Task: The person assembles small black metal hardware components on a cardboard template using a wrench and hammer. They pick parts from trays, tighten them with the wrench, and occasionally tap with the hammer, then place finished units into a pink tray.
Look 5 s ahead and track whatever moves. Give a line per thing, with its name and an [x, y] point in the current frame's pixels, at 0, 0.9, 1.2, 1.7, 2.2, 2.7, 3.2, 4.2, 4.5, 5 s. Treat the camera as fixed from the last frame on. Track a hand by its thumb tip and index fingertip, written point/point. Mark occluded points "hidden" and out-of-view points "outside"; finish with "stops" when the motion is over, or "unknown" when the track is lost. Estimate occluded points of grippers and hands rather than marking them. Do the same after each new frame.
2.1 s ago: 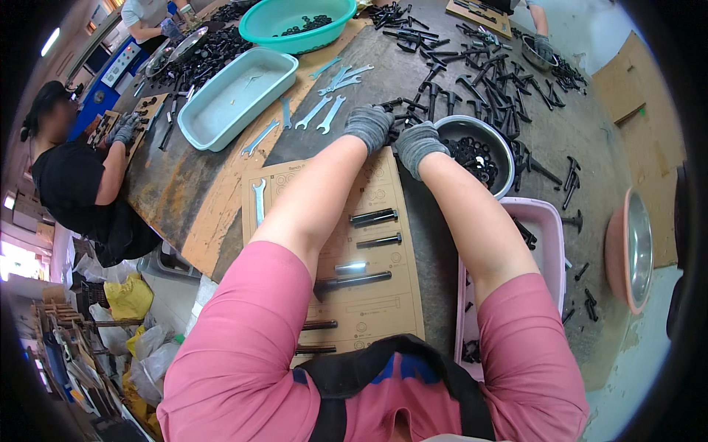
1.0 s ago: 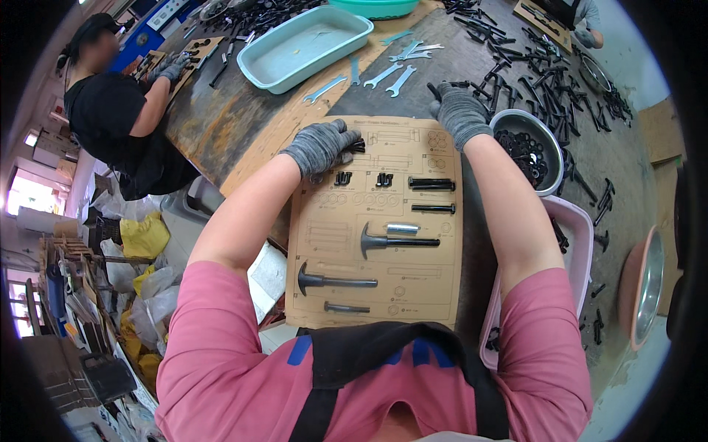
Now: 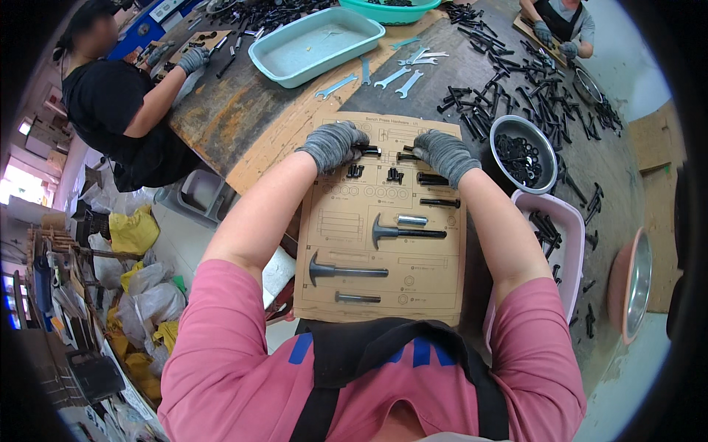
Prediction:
small black washers: hidden hidden hidden hidden hidden hidden [372, 116] [366, 136] stops
left hand: [355, 155]/[364, 143] [373, 157]/[373, 140] [394, 183]/[388, 171] [390, 181]/[390, 164] [350, 166]/[341, 150] [337, 153]/[330, 143] [374, 118]/[371, 105] [354, 137]/[354, 131] stops
right hand: [417, 158]/[417, 145] [409, 163]/[406, 152] [409, 172]/[408, 168] [404, 168]/[402, 164] [504, 157]/[504, 142] [508, 135]/[506, 128] [375, 111]/[374, 108] [374, 139]/[372, 131] [374, 142]/[373, 131] [369, 136]/[370, 130]

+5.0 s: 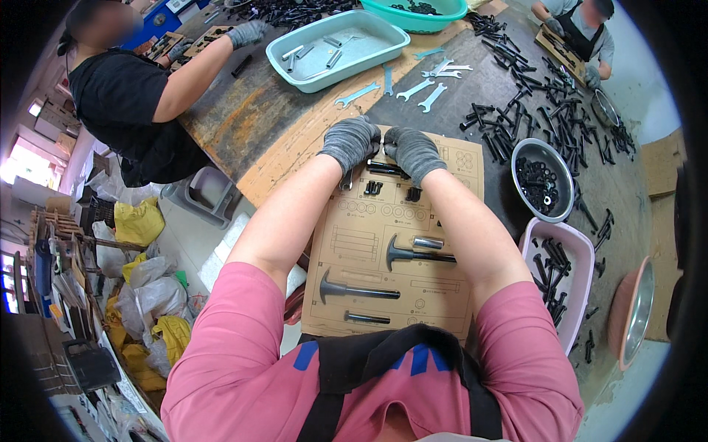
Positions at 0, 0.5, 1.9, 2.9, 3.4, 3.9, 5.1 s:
printed cardboard template: [397, 235] [397, 235] [388, 230] [399, 229] [354, 219] [283, 200] [242, 157]
small black washers: [382, 146] [378, 144] [257, 96] stops
left hand: [374, 147]/[376, 141] [373, 144]/[373, 139] [294, 302]/[296, 294] [301, 300]/[300, 291] [237, 276]/[253, 266] [218, 268]/[233, 249] [172, 217]/[175, 203]
right hand: [389, 149]/[389, 143] [482, 137]/[480, 131] [549, 217]/[548, 205] [468, 239]/[465, 229] [437, 231]/[430, 223] [363, 222]/[356, 217] [471, 288]/[465, 276]

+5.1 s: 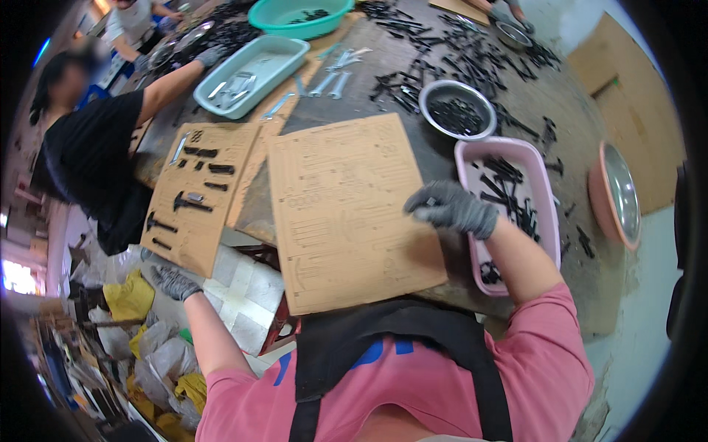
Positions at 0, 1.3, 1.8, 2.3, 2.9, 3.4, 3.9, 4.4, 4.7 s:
small bunch of black bolts: [585, 242] [585, 242] [578, 239] [568, 241] [560, 239] [563, 244] [567, 249] stops
pair of long black bolts: hidden hidden hidden hidden hidden hidden [481, 185] [495, 150] [425, 181]
long black bolt: hidden hidden hidden hidden hidden hidden hidden [493, 151] [421, 183]
left hand: [154, 261]/[154, 249] [387, 205]/[391, 196] [385, 204]/[389, 196] [385, 202]/[389, 195] [385, 202]/[389, 195] [391, 204]/[394, 195] [396, 206]/[399, 197] [404, 203]/[404, 184] [422, 194]/[419, 167]
right hand: [419, 216]/[412, 211] [534, 200]/[539, 194] [581, 252]/[583, 243] [560, 251]/[565, 250] [556, 254]/[560, 247] [548, 219]/[555, 203] [488, 192]/[486, 180] [491, 163]/[491, 151] [431, 188]/[422, 173]

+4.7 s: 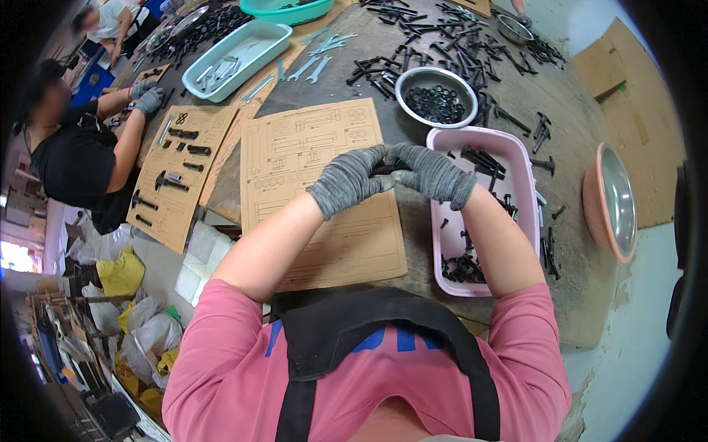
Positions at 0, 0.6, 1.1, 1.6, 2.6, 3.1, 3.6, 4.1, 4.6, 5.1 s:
pair of long black bolts: [386, 168] [351, 150] stops
long black bolt: [382, 169] [331, 130] [338, 125] [336, 122] [365, 167] [360, 170] stops
black hex bolt: hidden hidden hidden hidden [490, 149] [321, 255] [298, 270] stops
left hand: [386, 181]/[386, 153] [334, 140]/[332, 138] [342, 136]/[343, 141] [335, 134]/[334, 126] [352, 172]/[355, 165] [293, 175]/[288, 157] [266, 191]/[256, 171] [302, 161]/[294, 137] [319, 161]/[310, 141] [321, 163]/[313, 143]
right hand: [395, 176]/[388, 160] [365, 155]/[367, 145] [402, 133]/[402, 126] [480, 158]/[481, 150] [485, 156]/[490, 146] [331, 258]/[330, 247] [310, 273]/[311, 262] [391, 148]/[393, 140] [384, 85]/[387, 84] [372, 72]/[372, 68]

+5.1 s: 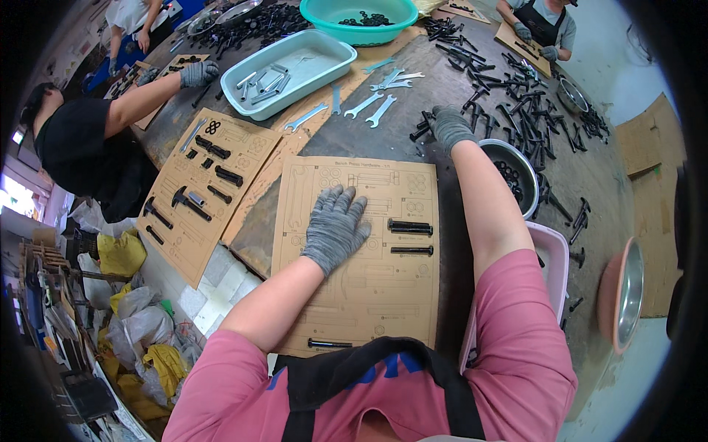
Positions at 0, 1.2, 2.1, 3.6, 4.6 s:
pair of short black bolts: hidden [304, 187] [336, 200] stops
pair of short black bolts: [431, 117] [366, 173] [375, 197] [377, 205] [377, 205]
silver open-end wrench: [305, 116] [305, 116] [305, 116] [305, 116] [338, 92]
left hand: [366, 224]/[362, 199] [304, 186]/[305, 177] [331, 205]/[334, 186] [309, 148]/[303, 138] [335, 108]/[328, 105]
right hand: [434, 125]/[434, 119] [358, 185]/[358, 179] [379, 177]/[385, 169] [403, 174]/[408, 169] [404, 180]/[405, 178]

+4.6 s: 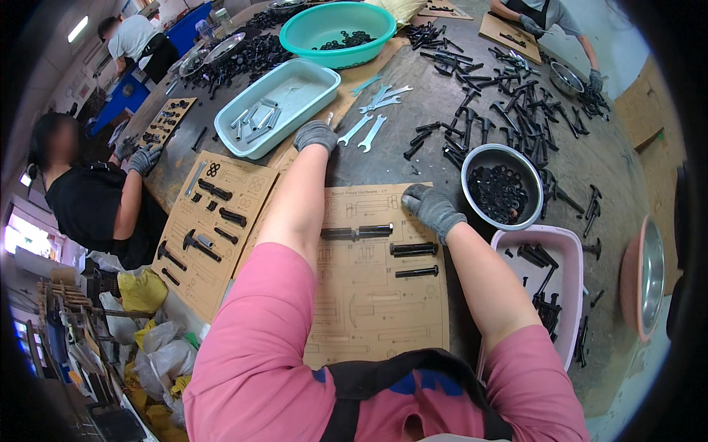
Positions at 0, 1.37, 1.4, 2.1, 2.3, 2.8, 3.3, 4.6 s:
silver open-end wrench: [329, 119] [339, 264] [339, 267] [322, 231] [295, 212] [299, 220] hidden [297, 235]
left hand: [328, 135]/[321, 133] [334, 252]/[334, 232] [335, 256]/[334, 236] [321, 243]/[319, 230] [296, 221]/[293, 215] [305, 231]/[292, 221] [334, 211]/[318, 195] [375, 212]/[360, 207]
right hand: [405, 200]/[406, 197] [370, 256]/[363, 238] [371, 258]/[363, 238] [406, 266]/[400, 244] [422, 266]/[418, 246] [440, 277]/[437, 263] [554, 285]/[556, 272] [545, 276]/[545, 265]

